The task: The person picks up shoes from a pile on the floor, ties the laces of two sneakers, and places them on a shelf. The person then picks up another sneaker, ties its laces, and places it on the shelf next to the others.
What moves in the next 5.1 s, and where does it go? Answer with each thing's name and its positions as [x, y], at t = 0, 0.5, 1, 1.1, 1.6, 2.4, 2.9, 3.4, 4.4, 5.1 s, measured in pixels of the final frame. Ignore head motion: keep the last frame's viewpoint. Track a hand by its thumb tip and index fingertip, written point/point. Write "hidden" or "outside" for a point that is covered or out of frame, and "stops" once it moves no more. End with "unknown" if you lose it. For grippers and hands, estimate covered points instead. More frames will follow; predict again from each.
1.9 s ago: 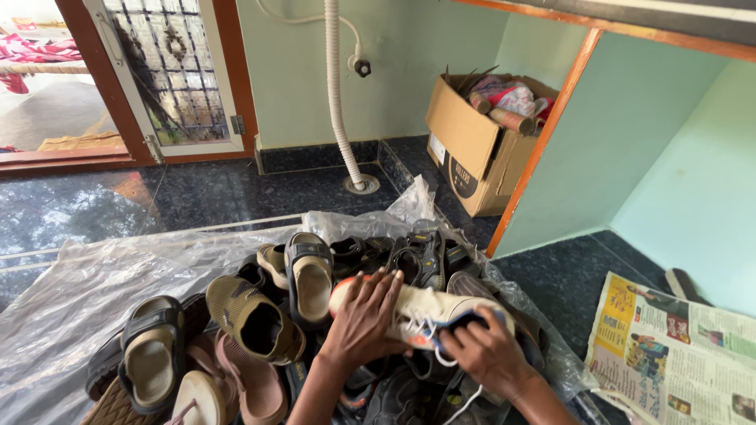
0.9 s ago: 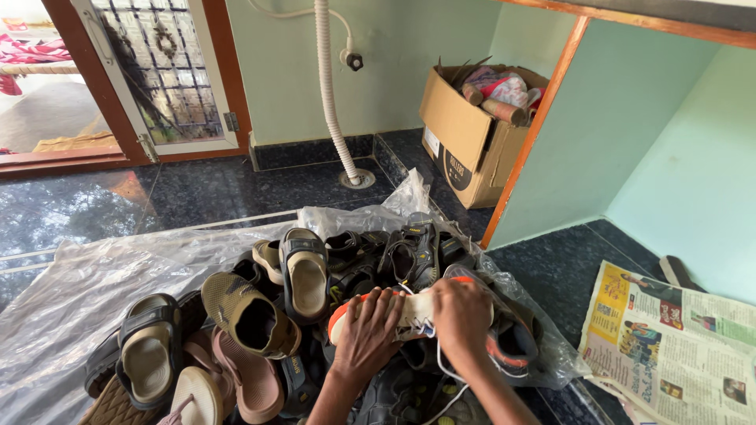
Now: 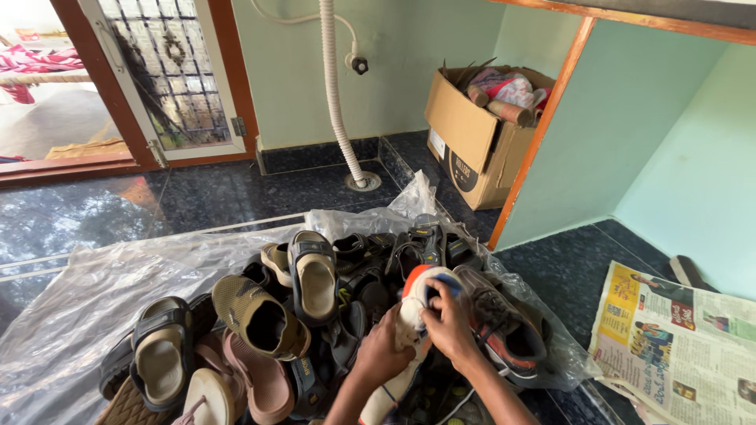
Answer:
white sneaker with orange sole and blue trim: [408, 336] [427, 354] [425, 360] [433, 359] [419, 367] [421, 327] [427, 309] [429, 313] [415, 313] [417, 312]
left hand: [414, 351]/[399, 300] [414, 300]/[421, 260] [408, 278]/[400, 246] [408, 275]/[391, 244] [397, 301]/[380, 280] [463, 317]/[466, 281] [429, 343]/[433, 305] [401, 360]/[396, 322] [406, 339]/[393, 298] [404, 352]/[384, 311]
right hand: [420, 311]/[427, 282] [427, 316]/[437, 294] [437, 306]/[432, 297] [452, 300]/[450, 299] [408, 306]/[408, 324] [482, 290]/[462, 293] [460, 276]/[454, 282] [472, 283]/[469, 287] [460, 295]/[450, 296] [458, 295]/[448, 301]

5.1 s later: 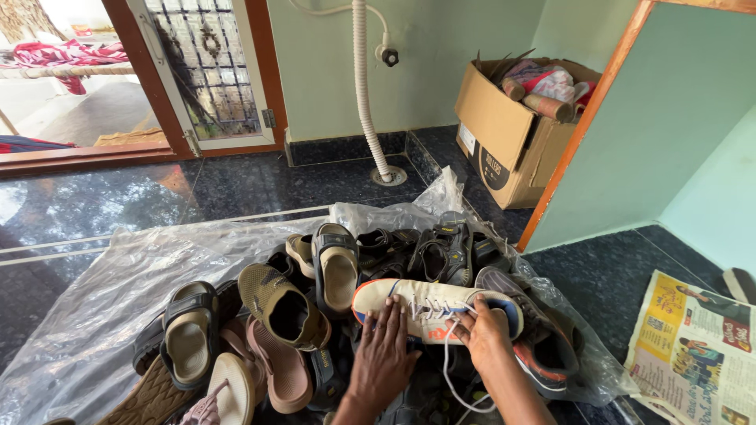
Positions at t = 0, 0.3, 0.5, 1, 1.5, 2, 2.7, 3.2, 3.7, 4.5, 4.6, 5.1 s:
white sneaker with orange sole and blue trim: [435, 312] [430, 311] [430, 311] [427, 309] [428, 307] [425, 283] [432, 299] [430, 306] [430, 306] [434, 303] [434, 303] [435, 317]
left hand: [419, 351]/[400, 309] [401, 344]/[385, 294] [390, 336]/[391, 300] [406, 333]/[383, 294] [412, 353]/[411, 317] [453, 345]/[446, 305] [436, 360]/[418, 306] [428, 325]/[413, 296] [420, 325]/[414, 298] [420, 330]/[411, 324] [431, 331]/[413, 319] [403, 302]/[415, 315]
right hand: [478, 296]/[467, 302] [473, 293]/[465, 302] [472, 295]/[466, 302] [456, 305]/[463, 297] [445, 319]/[462, 300] [464, 307]/[463, 302] [429, 322]/[434, 306] [444, 311]/[445, 295] [448, 297]/[447, 285] [418, 384]/[445, 316] [415, 389]/[450, 316] [419, 379]/[449, 324]

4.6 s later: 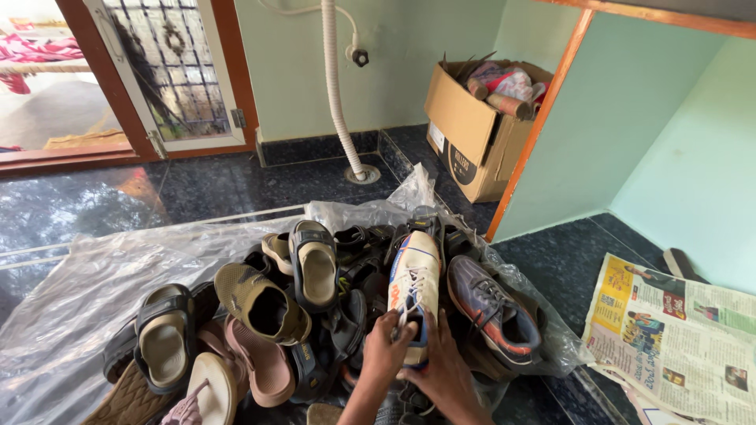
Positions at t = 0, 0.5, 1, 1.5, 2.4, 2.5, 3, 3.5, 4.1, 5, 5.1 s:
white sneaker with orange sole and blue trim: [415, 294] [415, 307] [419, 301] [417, 314] [418, 315] [418, 315] [419, 317] [418, 315] stops
left hand: [412, 321]/[395, 311] [385, 292]/[397, 305] [446, 346]/[443, 351] [404, 319]/[388, 330] [429, 284]/[438, 293] [425, 286]/[435, 288] [434, 303]/[438, 296] [420, 295]/[421, 286] [396, 292]/[411, 285] [412, 297]/[416, 293] [410, 296]/[416, 293]
right hand: [399, 377]/[430, 305] [402, 367]/[429, 313] [444, 293]/[435, 297] [462, 287]/[449, 284] [478, 303]/[463, 292] [484, 297]/[469, 288] [508, 278]/[496, 271] [507, 271]/[497, 262] [507, 286]/[498, 273] [429, 299]/[437, 295] [428, 303]/[435, 298]

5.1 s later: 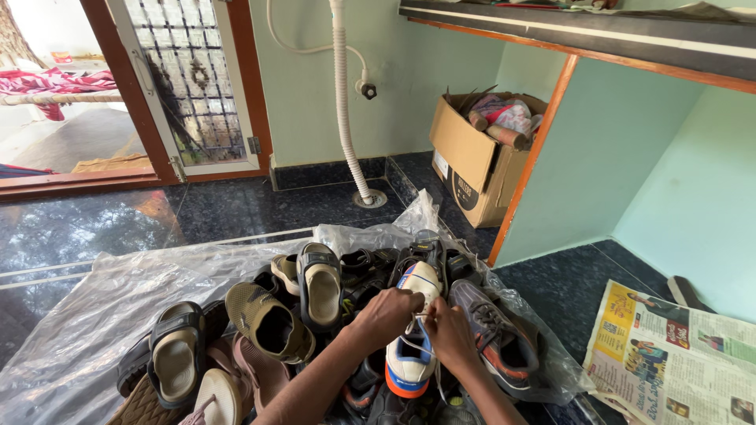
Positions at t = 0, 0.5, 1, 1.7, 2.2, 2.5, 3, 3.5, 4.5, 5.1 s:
left hand: [407, 311]/[413, 308] [400, 306]/[418, 296] [365, 305]/[366, 304] [369, 302]/[370, 288] [406, 323]/[403, 318] [399, 313]/[400, 312] [394, 313]/[395, 311] [388, 321]/[397, 316] [401, 321]/[396, 313] [389, 314]/[383, 319]
right hand: [425, 318]/[432, 314] [448, 300]/[442, 288] [535, 320]/[527, 317] [500, 327]/[498, 323] [436, 328]/[430, 315] [445, 324]/[433, 315] [453, 325]/[447, 324] [447, 335]/[445, 335] [449, 336]/[452, 344] [459, 350]/[461, 365]

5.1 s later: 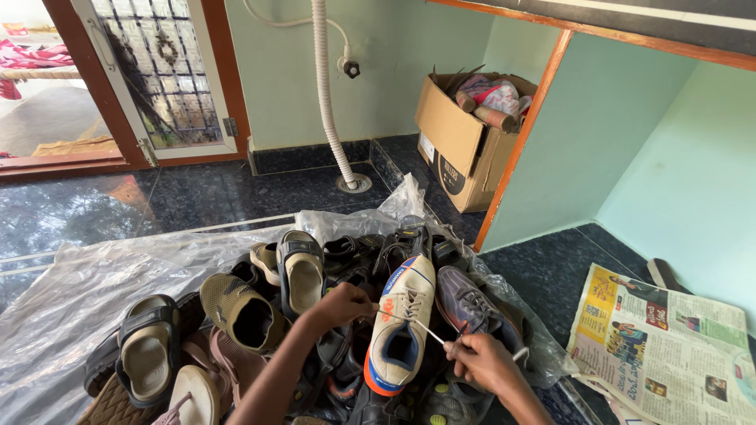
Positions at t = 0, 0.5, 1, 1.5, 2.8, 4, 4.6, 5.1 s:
left hand: [376, 308]/[370, 313] [363, 260]/[367, 277] [393, 268]/[398, 272] [411, 304]/[404, 271] [410, 303]/[407, 298] [410, 302]/[400, 302] [388, 282]/[389, 282] [355, 286]/[353, 286]
right hand: [448, 344]/[451, 358] [476, 309]/[461, 313] [438, 287]/[430, 282] [419, 294]/[419, 289] [421, 288]/[418, 296] [417, 307]/[416, 304] [434, 320]/[432, 314] [460, 355]/[458, 350]

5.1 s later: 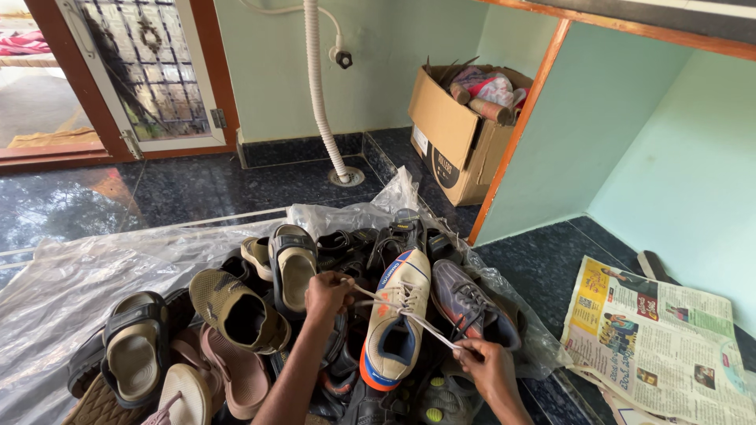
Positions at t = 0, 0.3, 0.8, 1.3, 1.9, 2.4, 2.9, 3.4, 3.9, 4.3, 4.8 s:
left hand: [351, 282]/[348, 281] [348, 286]/[348, 285] [375, 298]/[383, 294] [374, 310]/[385, 290] [392, 309]/[395, 299] [394, 309]/[395, 303] [389, 305]/[391, 302] [387, 305]/[390, 301] [387, 305]/[388, 300] [386, 305]/[385, 302] [377, 311]/[382, 306]
right hand: [456, 351]/[454, 346] [459, 361]/[458, 356] [437, 334]/[438, 323] [415, 349]/[418, 349] [416, 318]/[419, 315] [420, 316]/[422, 316] [421, 312]/[425, 315] [422, 311]/[427, 315] [426, 315]/[430, 316] [431, 318]/[434, 319] [434, 321]/[435, 324]

